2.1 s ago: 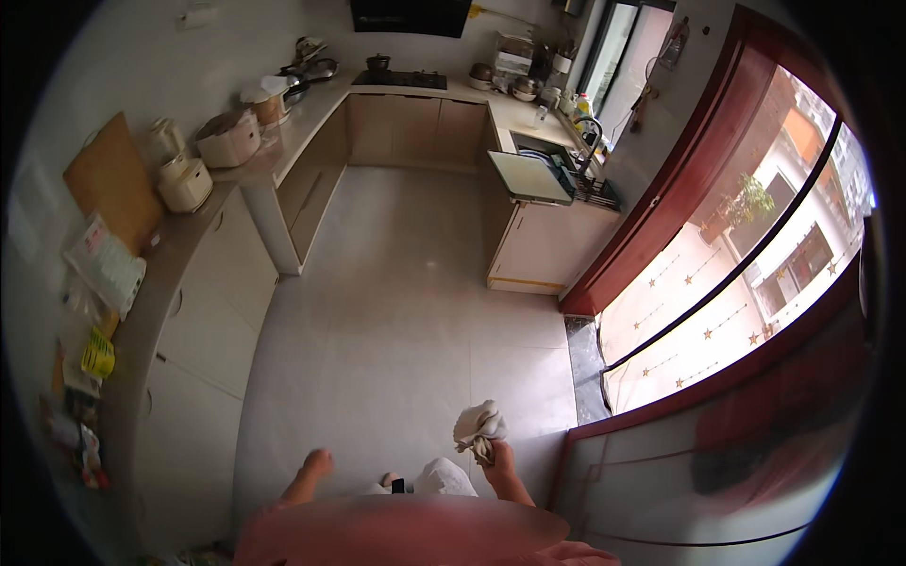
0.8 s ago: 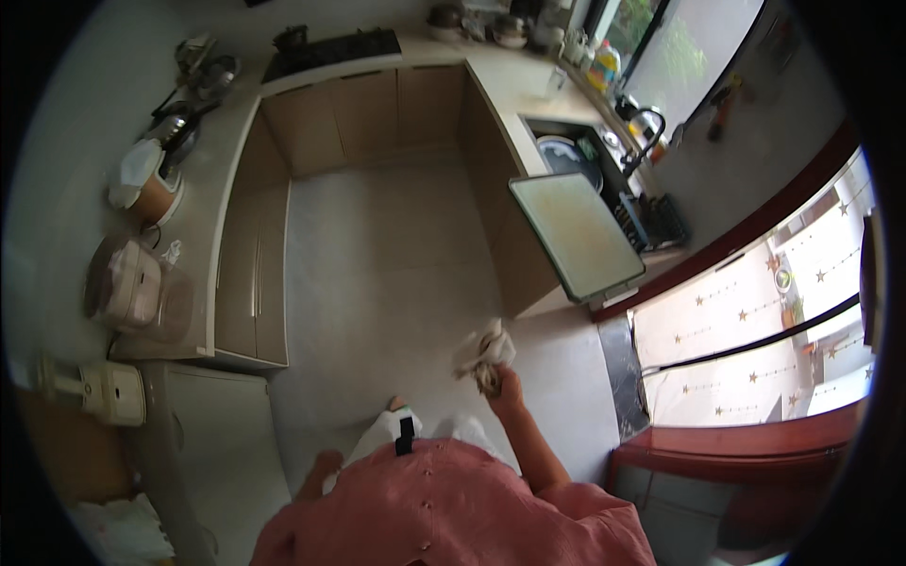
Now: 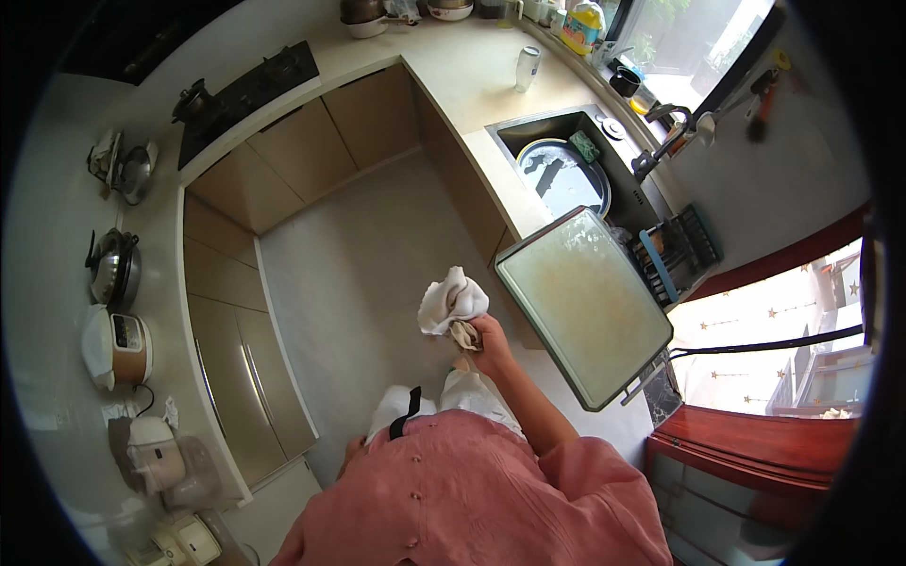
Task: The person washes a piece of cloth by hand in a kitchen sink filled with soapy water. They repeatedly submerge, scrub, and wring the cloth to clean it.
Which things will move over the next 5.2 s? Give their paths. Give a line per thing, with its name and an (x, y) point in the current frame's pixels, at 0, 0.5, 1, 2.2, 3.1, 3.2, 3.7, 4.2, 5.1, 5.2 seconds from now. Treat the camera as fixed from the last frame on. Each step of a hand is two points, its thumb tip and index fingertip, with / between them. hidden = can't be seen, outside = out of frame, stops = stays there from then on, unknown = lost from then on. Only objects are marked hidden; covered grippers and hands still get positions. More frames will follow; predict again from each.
white cloth: (452, 300) (427, 219) (456, 159) (506, 69) (511, 94) (513, 99) (549, 119) (569, 144) stops
stained beige rag: (464, 334) (444, 271) (457, 229) (549, 168) (556, 194) (557, 194) (552, 212) (548, 218) (543, 214) (544, 212)
left hand: (372, 436)/(373, 438) (386, 249)/(391, 232) (455, 180)/(462, 176) (493, 89)/(504, 99) (493, 111)/(499, 119) (493, 116)/(499, 123) (531, 140)/(537, 144) (542, 172)/(565, 168) (541, 174)/(546, 173) (547, 171)/(546, 169)
right hand: (468, 321)/(462, 313) (445, 256)/(441, 246) (462, 218)/(464, 208) (559, 170)/(560, 168) (551, 195)/(571, 198) (544, 192)/(565, 194) (552, 212)/(556, 221) (554, 218)/(554, 224) (553, 215)/(545, 224) (553, 214)/(545, 223)

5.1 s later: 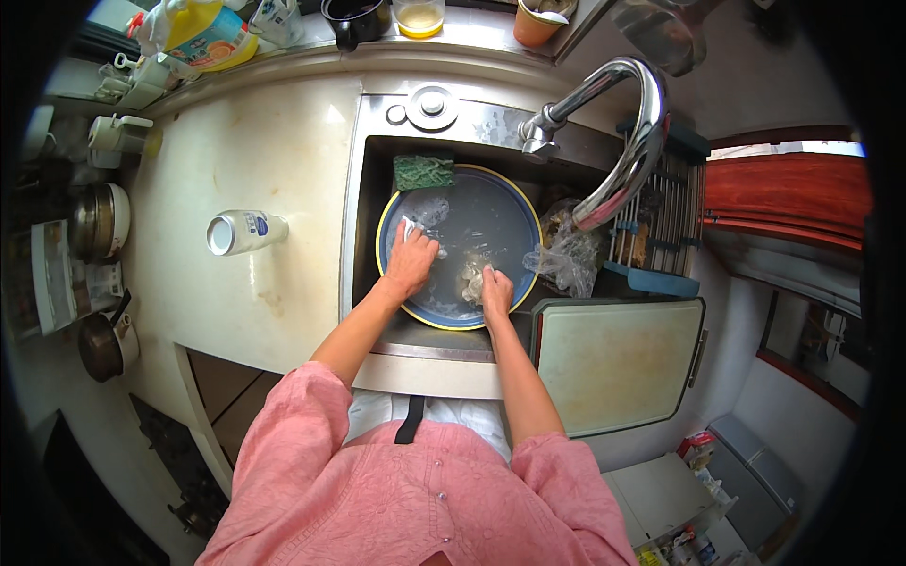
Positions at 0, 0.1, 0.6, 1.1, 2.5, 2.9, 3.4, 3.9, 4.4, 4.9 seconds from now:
white cloth: (419, 236) (423, 238) (434, 253) (425, 246) (393, 264) stops
stained beige rag: (474, 279) (473, 276) (478, 269) (479, 268) (491, 288) (482, 281) (479, 265) (467, 241) (474, 246) (473, 232)
left hand: (428, 259)/(429, 249) (431, 251)/(426, 247) (424, 247)/(427, 236) (408, 259)/(420, 251) (471, 301)/(491, 288) (446, 280)/(447, 273) (434, 253)/(431, 256) (448, 237)/(447, 202) (453, 274)/(446, 264) (421, 223)/(419, 224)
right hand: (484, 269)/(487, 284) (483, 270)/(487, 285) (491, 275)/(494, 272) (496, 276)/(501, 276) (510, 283)/(503, 279) (532, 269)/(527, 260) (551, 266)/(549, 254) (504, 267)/(507, 264) (484, 272)/(490, 273) (532, 231)/(526, 233)

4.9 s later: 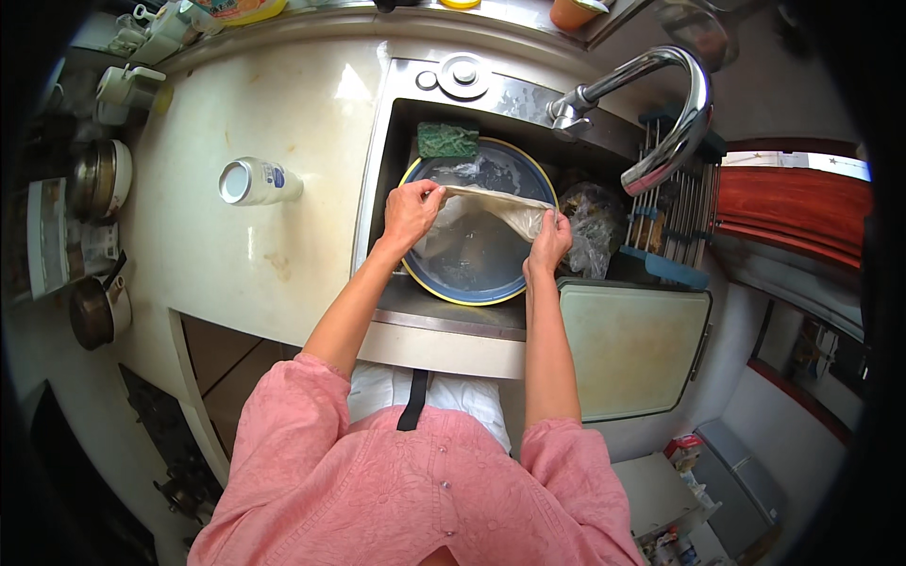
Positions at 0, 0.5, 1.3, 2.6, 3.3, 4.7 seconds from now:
stained beige rag: (493, 207) (490, 215) (505, 225) (487, 221) (478, 231) (483, 255)
left hand: (442, 192)/(439, 193) (459, 266)/(467, 263) (480, 245)/(493, 242) (457, 212)/(459, 214) (452, 202)/(460, 206) (459, 264)/(469, 253)
right hand: (550, 211)/(544, 212) (528, 228)/(526, 228) (518, 227)/(518, 214) (514, 229)/(518, 231) (521, 235)/(526, 241) (496, 244)/(491, 251)

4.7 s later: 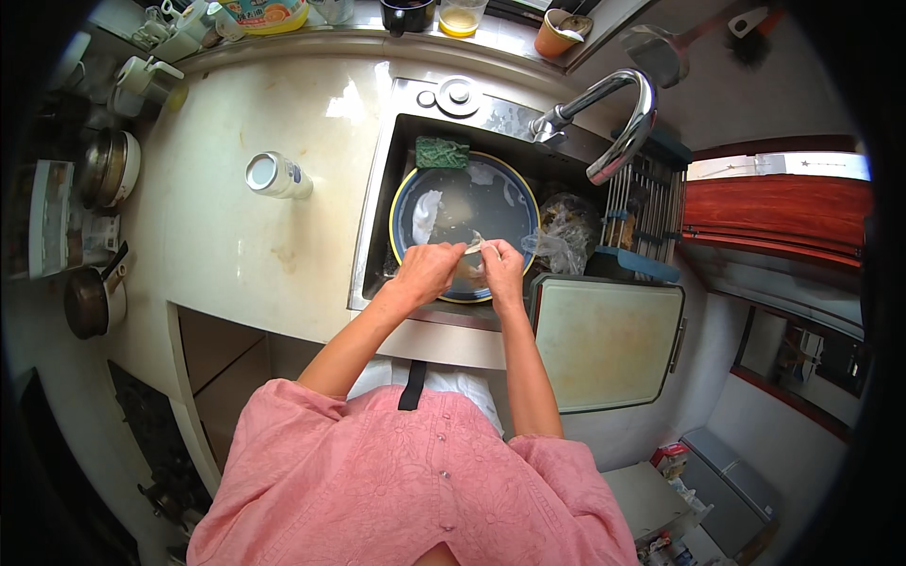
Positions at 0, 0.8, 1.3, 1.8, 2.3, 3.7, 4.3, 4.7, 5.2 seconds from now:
stained beige rag: (473, 252) (481, 248) (472, 247) (469, 250) (466, 245) (471, 243) (476, 244) (497, 246) (483, 226)
left hand: (452, 260)/(460, 250) (444, 270)/(447, 269) (442, 241)/(444, 226) (462, 237)/(457, 239) (464, 248)/(462, 250) (417, 222)/(422, 224) (448, 239)/(444, 247) (420, 240)/(414, 235) (421, 234)/(414, 233)
right hand: (484, 243)/(479, 249) (509, 245)/(503, 244) (493, 267)/(492, 275) (474, 276)/(473, 275) (460, 279)/(462, 273) (510, 249)/(506, 249) (513, 239)/(510, 235) (540, 238)/(536, 236) (544, 231)/(542, 230)

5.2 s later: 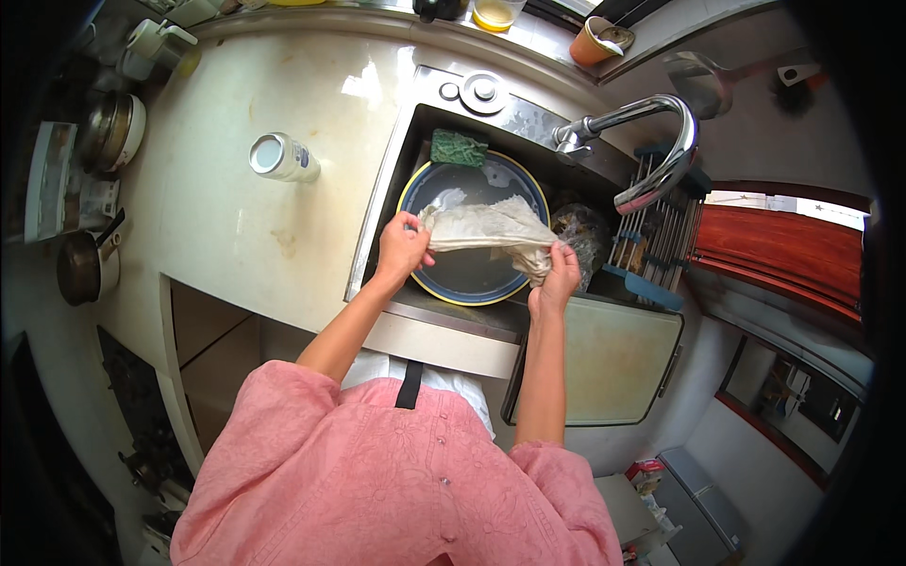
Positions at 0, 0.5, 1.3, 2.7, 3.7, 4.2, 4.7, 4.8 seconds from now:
stained beige rag: (493, 231) (477, 247) (488, 266) (491, 244) (480, 248) (474, 248) (480, 240) (471, 238)
left hand: (428, 231)/(420, 229) (425, 258)/(420, 252) (410, 255)/(407, 249) (432, 257)/(430, 249) (429, 237)/(424, 239) (425, 244)/(420, 230) (452, 248)/(452, 256) (456, 243)/(456, 261)
right hand: (555, 243)/(552, 242) (512, 264)/(511, 265) (541, 272)/(540, 275) (545, 227)/(552, 218) (554, 258)/(558, 248) (542, 261)/(544, 246) (540, 239)/(537, 213) (505, 247)/(496, 220)

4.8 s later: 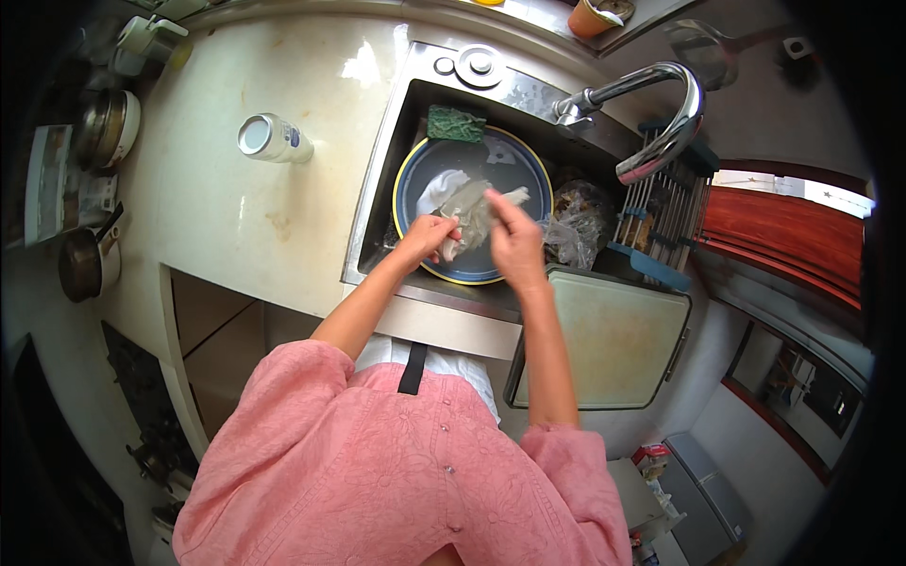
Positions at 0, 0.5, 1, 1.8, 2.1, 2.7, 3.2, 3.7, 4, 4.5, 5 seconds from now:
stained beige rag: (471, 215) (470, 222) (498, 239) (476, 233) (484, 234) (463, 234) (473, 221) (483, 216) (491, 222) (474, 220) (463, 217)
left hand: (456, 221)/(456, 239) (452, 229)/(441, 241) (467, 194)/(459, 198) (503, 283)/(509, 272) (484, 295)/(489, 272) (465, 188)/(466, 200) (489, 211)/(482, 224) (481, 198)/(489, 209) (486, 216)/(487, 213) (473, 189)/(484, 198) (446, 184)/(450, 189)
right hand: (505, 223)/(495, 195) (454, 280)/(434, 248) (546, 263)/(538, 247) (499, 229)/(467, 228) (522, 230)/(488, 214) (506, 239)/(478, 232) (511, 216)/(489, 207) (491, 224)/(492, 210) (500, 231)/(504, 220) (513, 219)/(501, 210) (513, 211)/(498, 206)

